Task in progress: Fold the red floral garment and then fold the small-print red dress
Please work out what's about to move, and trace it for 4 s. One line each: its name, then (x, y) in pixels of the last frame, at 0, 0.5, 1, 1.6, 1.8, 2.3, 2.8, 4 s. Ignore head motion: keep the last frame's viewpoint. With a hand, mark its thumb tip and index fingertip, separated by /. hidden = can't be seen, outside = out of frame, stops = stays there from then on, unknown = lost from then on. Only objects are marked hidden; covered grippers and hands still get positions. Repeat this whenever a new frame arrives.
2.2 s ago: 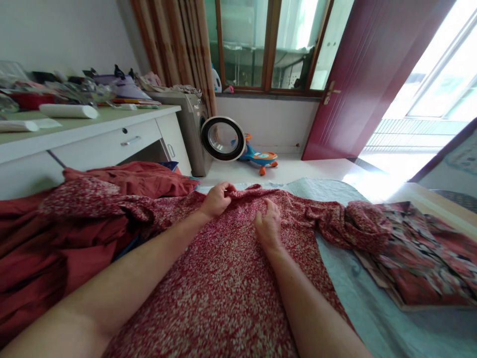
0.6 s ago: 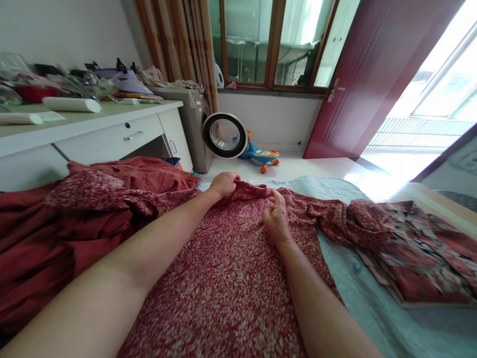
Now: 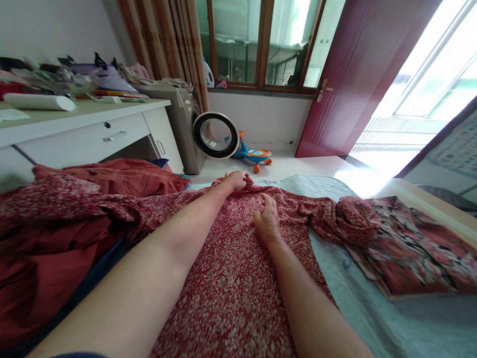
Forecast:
small-print red dress: (231, 266) (234, 265) (233, 265) (224, 267) (221, 271) (217, 280) (210, 291) (233, 277)
left hand: (243, 183)/(249, 180) (244, 179)/(246, 171) (257, 198)/(253, 189) (216, 201)/(214, 192) (210, 201)/(209, 191) (185, 190)/(191, 185) (163, 217)/(173, 213) unknown
right hand: (260, 212)/(260, 194) (258, 214)/(254, 209) (257, 216)/(255, 210) (257, 215)/(258, 206) (257, 214)/(259, 205) (256, 214)/(265, 203) (254, 212)/(265, 203) (302, 203)/(303, 199)

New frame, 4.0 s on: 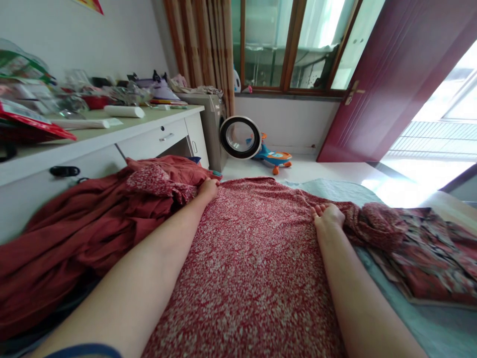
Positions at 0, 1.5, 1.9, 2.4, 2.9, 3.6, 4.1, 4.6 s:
small-print red dress: (255, 264) (254, 259) (255, 258) (254, 259) (252, 262) (256, 281) (249, 293) hidden
right hand: (324, 206)/(325, 201) (290, 202)/(291, 200) (288, 202)/(289, 197) (279, 197)/(282, 193) (292, 209)/(295, 203) (296, 245)/(297, 230) (321, 249)/(319, 238) (304, 256)/(306, 244)

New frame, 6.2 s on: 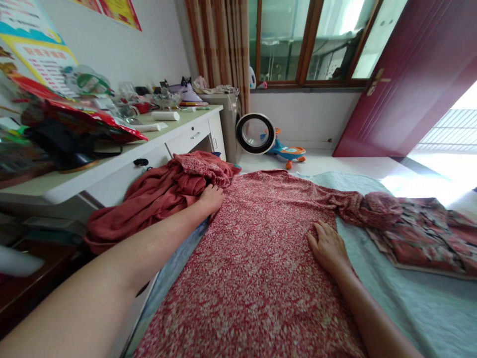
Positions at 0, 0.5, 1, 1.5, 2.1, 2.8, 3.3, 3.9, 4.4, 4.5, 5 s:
small-print red dress: (259, 251) (260, 252) (263, 250) (265, 248) (268, 249) (270, 255) (273, 264) (269, 269) (277, 273) stops
left hand: (223, 198)/(223, 200) (210, 165)/(210, 167) unknown
right hand: (310, 233)/(314, 224) (310, 233)/(314, 225) (310, 234)/(314, 225) (312, 219)/(317, 210) (314, 223)/(321, 217) (338, 265)/(333, 253) (366, 318)/(369, 304) outside/(421, 355) outside outside outside

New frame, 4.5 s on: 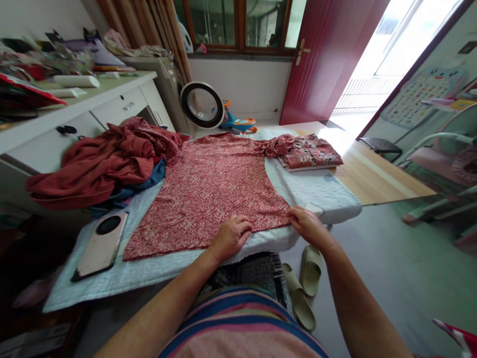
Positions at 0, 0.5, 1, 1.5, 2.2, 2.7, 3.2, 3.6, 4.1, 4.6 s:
left hand: (251, 232)/(253, 232) (252, 226)/(254, 228) (250, 226)/(251, 230) (248, 229)/(248, 233) (237, 239)/(240, 238) (230, 235)/(235, 237) (226, 244)/(231, 240) (226, 243)/(228, 240) (224, 244)/(225, 244) (224, 239)/(227, 241)
right hand: (291, 217)/(286, 219) (298, 221)/(288, 216) (294, 214)/(289, 215) (292, 223)/(287, 221) (297, 220)/(290, 223) (266, 217)/(263, 220) (245, 233)/(245, 235) (243, 233)/(242, 239) (242, 234)/(240, 237) (239, 233)/(237, 238)

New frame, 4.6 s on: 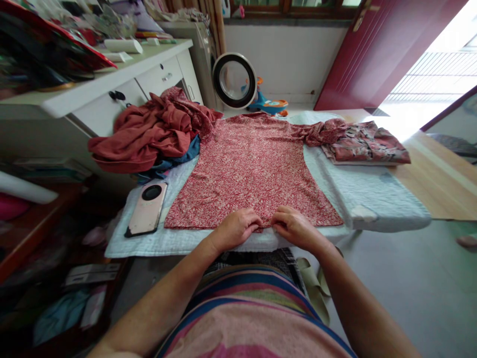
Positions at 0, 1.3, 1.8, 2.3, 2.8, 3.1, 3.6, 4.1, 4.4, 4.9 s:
left hand: (259, 227)/(261, 229) (250, 224)/(247, 225) (212, 206)/(211, 206) (193, 194)/(194, 188) (206, 197)/(209, 193) (213, 192)/(216, 185) (222, 184)/(223, 174) (219, 185)/(219, 177) (247, 179)/(250, 173) (257, 180)/(258, 176)
right hand: (275, 224)/(273, 229) (272, 223)/(268, 230) (270, 202)/(265, 202) (272, 201)/(268, 203) (286, 209)/(282, 212) (304, 191)/(298, 188) (298, 184)/(296, 176) (300, 191)/(299, 185) (272, 175)/(268, 174) (291, 168)/(291, 174)

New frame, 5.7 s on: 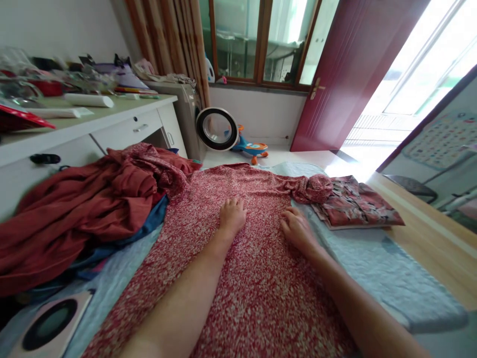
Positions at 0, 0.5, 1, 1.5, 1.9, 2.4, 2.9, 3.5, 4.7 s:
small-print red dress: (235, 244) (230, 237) (230, 235) stops
right hand: (282, 219)/(278, 219) (259, 196)/(257, 197) (248, 191)/(248, 192) (252, 179)/(252, 179) (246, 176)/(246, 174) (257, 170)/(256, 171) (256, 170)/(254, 171) (258, 166)/(256, 168) (268, 172)/(268, 173)

